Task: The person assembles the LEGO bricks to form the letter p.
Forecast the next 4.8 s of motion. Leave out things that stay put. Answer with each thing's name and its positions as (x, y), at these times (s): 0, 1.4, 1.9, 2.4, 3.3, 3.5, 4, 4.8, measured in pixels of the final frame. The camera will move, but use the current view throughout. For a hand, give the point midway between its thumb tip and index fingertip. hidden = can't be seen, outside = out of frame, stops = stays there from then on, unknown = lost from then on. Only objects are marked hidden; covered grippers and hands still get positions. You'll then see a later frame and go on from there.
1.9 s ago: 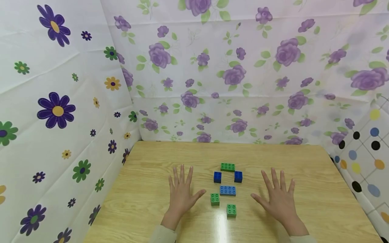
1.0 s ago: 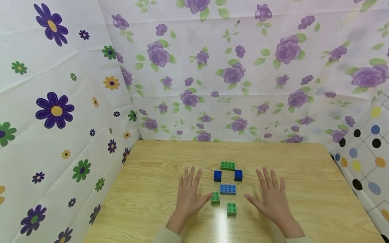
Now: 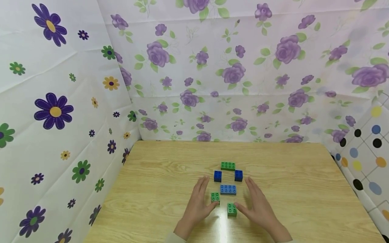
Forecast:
small green square brick: (232, 209) (232, 209) (232, 209) (232, 210) (231, 204) (231, 203) (229, 201) (228, 201)
left hand: (211, 187) (213, 193) stops
right hand: (237, 188) (230, 201) (229, 205) (230, 205) (229, 200) (229, 199) (227, 197) (226, 197)

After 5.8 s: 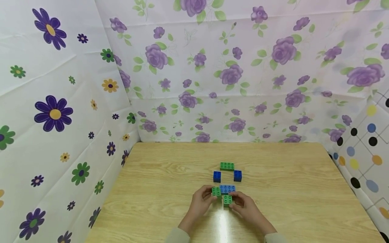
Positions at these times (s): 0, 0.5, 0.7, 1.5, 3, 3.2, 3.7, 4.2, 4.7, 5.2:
small green square brick: (216, 192) (223, 193) (225, 194) (226, 196) stops
left hand: (214, 190) (220, 191) (221, 191) (223, 193) stops
right hand: (225, 197) (226, 197) (226, 197) (227, 197) (227, 198) (227, 198) (228, 198) (236, 188) (229, 186) (227, 186)

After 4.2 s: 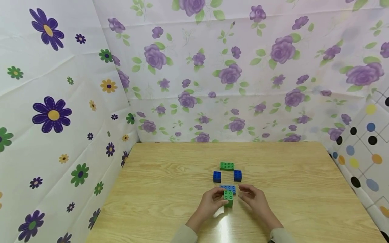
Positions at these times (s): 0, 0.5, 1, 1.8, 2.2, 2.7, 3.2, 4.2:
long light blue brick: (228, 188) (228, 188) (228, 188) (231, 187) (232, 186) (235, 185) (235, 186) (233, 193)
right hand: (236, 188) (229, 186) (227, 186) (229, 186) (230, 185) (233, 184) (233, 185) (231, 193)

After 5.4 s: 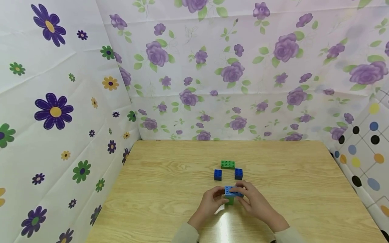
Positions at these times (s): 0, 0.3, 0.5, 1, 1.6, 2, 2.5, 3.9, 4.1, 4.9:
right hand: (229, 193) (229, 193) (229, 192) (229, 193) (229, 186) (231, 176) (228, 170) (215, 171) (215, 172) (217, 168)

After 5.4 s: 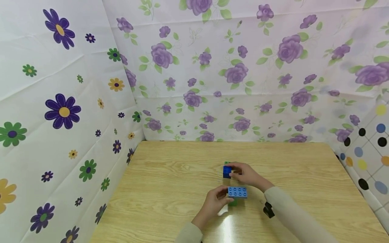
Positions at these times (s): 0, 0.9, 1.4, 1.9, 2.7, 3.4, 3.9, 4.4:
small dark blue square brick: (227, 172) (237, 172) (237, 174) (235, 178) (234, 185) (234, 187) stops
right hand: (224, 168) (233, 168) (235, 170) (234, 174) (233, 179) (233, 182) (232, 183) (231, 185)

